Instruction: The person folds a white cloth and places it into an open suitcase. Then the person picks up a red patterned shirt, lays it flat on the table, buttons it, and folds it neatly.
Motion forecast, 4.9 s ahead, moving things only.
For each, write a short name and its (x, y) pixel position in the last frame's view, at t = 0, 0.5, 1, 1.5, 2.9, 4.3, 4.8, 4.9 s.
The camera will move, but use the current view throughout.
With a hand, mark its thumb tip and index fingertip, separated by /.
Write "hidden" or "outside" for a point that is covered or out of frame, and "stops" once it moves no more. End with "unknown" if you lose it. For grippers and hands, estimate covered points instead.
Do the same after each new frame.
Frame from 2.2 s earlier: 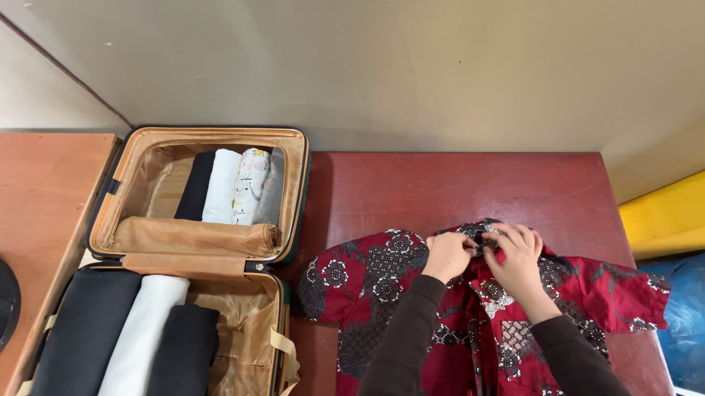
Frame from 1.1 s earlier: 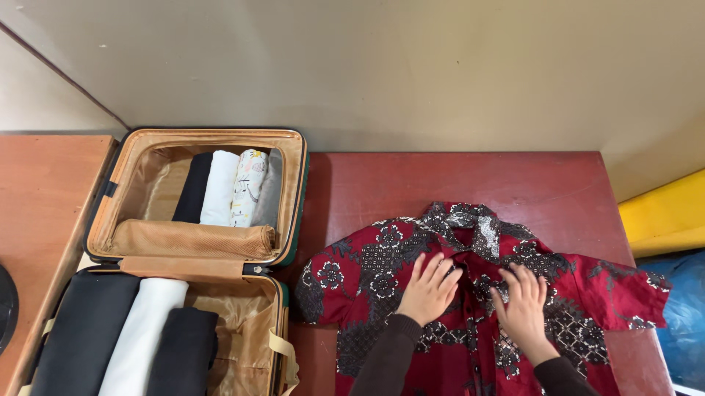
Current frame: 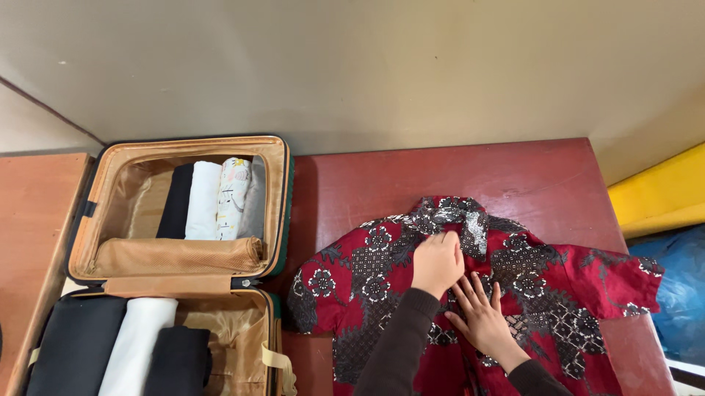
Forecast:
red patterned shirt: (471, 311) (471, 308) (473, 297) (471, 301) (475, 297) (504, 291) (465, 268) (462, 269)
left hand: (458, 249)/(455, 247) (456, 231)/(454, 228) (452, 293)/(445, 264) outside/(464, 349) (500, 388)/(487, 381) (400, 331)/(384, 314) (380, 357)/(370, 336) (377, 336)/(367, 323)
right hand: (448, 314)/(455, 281) (444, 322)/(448, 283) (454, 306)/(457, 272) (494, 375)/(497, 367) (597, 354)/(625, 352) (501, 348)/(521, 300) (497, 310)/(500, 265) (496, 306)/(509, 264)

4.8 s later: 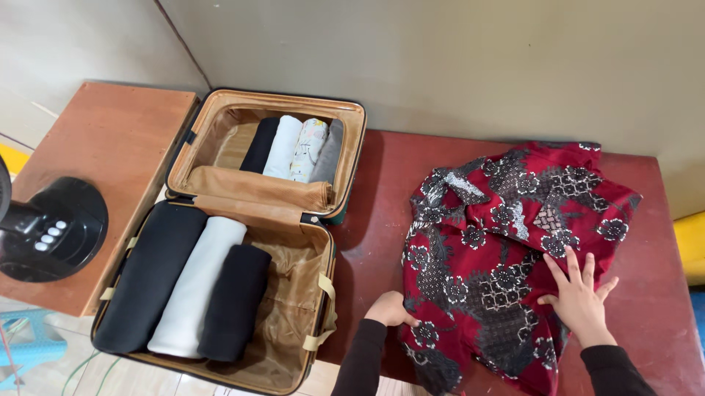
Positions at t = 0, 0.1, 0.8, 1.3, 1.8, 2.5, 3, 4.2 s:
red patterned shirt: (512, 255) (509, 255) (509, 253) (511, 246) (506, 251) (514, 299) (460, 278) (501, 267)
left hand: (416, 322)/(407, 305) (417, 301)/(408, 291) (400, 250)/(416, 252) (414, 257)/(431, 260) (385, 251)/(401, 252) (450, 281)/(451, 251) (428, 273)/(423, 242) (418, 274)/(404, 246)
right hand: (537, 302)/(547, 258) (537, 298)/(557, 258) (559, 320)/(546, 308) (513, 307)/(499, 299) (540, 312)/(532, 306) (580, 313)/(585, 289) (502, 292)/(498, 269) (588, 310)/(621, 296)

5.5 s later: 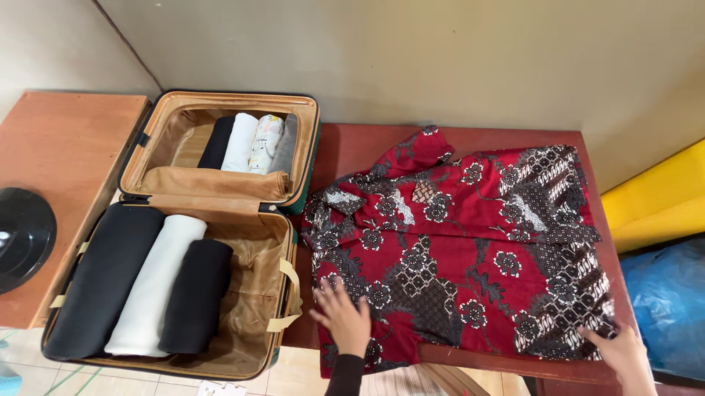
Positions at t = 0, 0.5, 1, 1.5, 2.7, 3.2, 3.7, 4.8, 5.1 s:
left hand: (363, 297)/(335, 278) (349, 315)/(345, 293) (333, 324)/(333, 317) (348, 319)/(332, 303) (366, 289)/(359, 266) (387, 288)/(382, 264) (418, 280)/(417, 256) (409, 284)/(401, 258) (401, 299)/(397, 273)
right hand: (576, 323)/(606, 321) (627, 317)/(635, 307) (621, 332)/(623, 323) (581, 312)/(607, 307) (572, 312)/(602, 297) (492, 307)/(508, 280) (447, 302)/(452, 273) (519, 287)/(539, 271) (503, 317)/(518, 290)

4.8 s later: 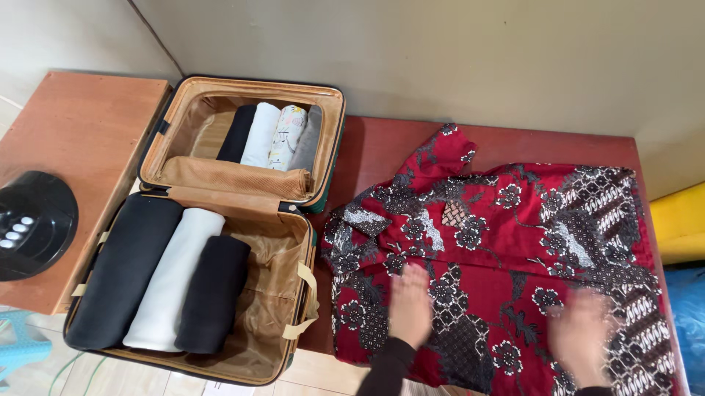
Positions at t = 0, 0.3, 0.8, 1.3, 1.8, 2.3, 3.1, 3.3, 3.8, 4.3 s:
left hand: (428, 298)/(421, 270) (418, 312)/(415, 285) (445, 345)/(446, 316) (415, 331)/(411, 308) (381, 314)/(373, 288) (415, 317)/(413, 291) (458, 340)/(458, 311) (421, 319)/(418, 293) (463, 337)/(462, 308) (442, 328)/(438, 300)
right hand: (547, 308)/(572, 291) (528, 338)/(546, 311) (474, 352)/(481, 320) (543, 345)/(560, 327) (624, 358)/(667, 347) (563, 346)/(604, 325) (480, 347)/(486, 318) (553, 342)/(566, 319) (488, 354)/(496, 323) (522, 341)/(537, 319)

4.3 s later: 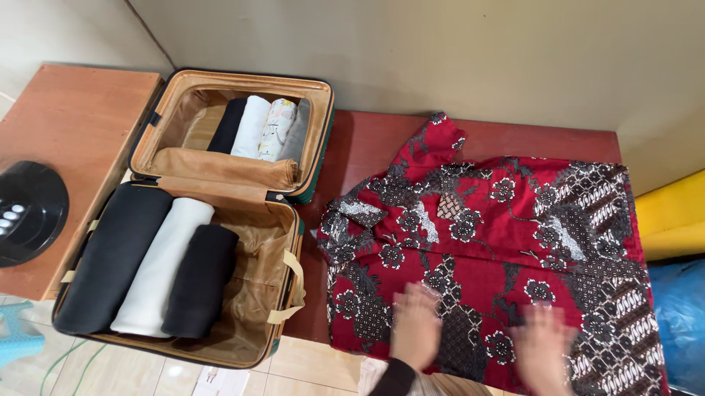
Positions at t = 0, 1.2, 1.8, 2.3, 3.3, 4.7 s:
left hand: (436, 319)/(432, 291) (416, 274)/(410, 249) (413, 269)/(408, 247) (398, 290)/(392, 264) (401, 304)/(376, 279) (400, 297)/(386, 272)
right hand: (514, 334)/(530, 312) (535, 288)/(559, 276) (580, 285)/(612, 280) (532, 291)/(548, 284) (486, 304)/(494, 278) (570, 313)/(604, 304)

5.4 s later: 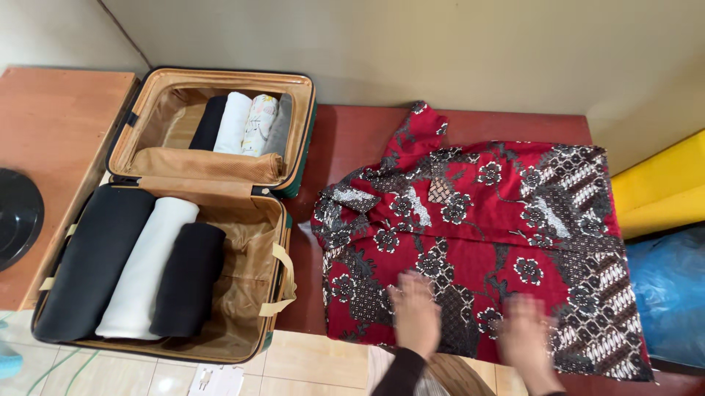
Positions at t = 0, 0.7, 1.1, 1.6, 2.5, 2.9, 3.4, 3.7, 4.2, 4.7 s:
red patterned shirt: (476, 243) (476, 243) (476, 243) (476, 243) (476, 243) (476, 243) (476, 243) (470, 253) (463, 261) (462, 262)
left hand: (429, 304)/(417, 277) (447, 309)/(437, 280) (398, 279)/(382, 255) (381, 254)/(370, 238) (440, 277)/(439, 252) (377, 266)/(366, 246) (375, 281)/(367, 257) (365, 291)/(354, 267) (425, 303)/(419, 278) (391, 277)/(375, 259)
right hand: (506, 323)/(522, 301) (471, 318)/(479, 289) (561, 297)/(592, 289) (562, 271)/(595, 261) (465, 275)/(477, 259) (560, 278)/(589, 267) (548, 311)/(577, 293) (582, 320)/(614, 303) (493, 312)/(504, 292) (556, 293)/(589, 279)

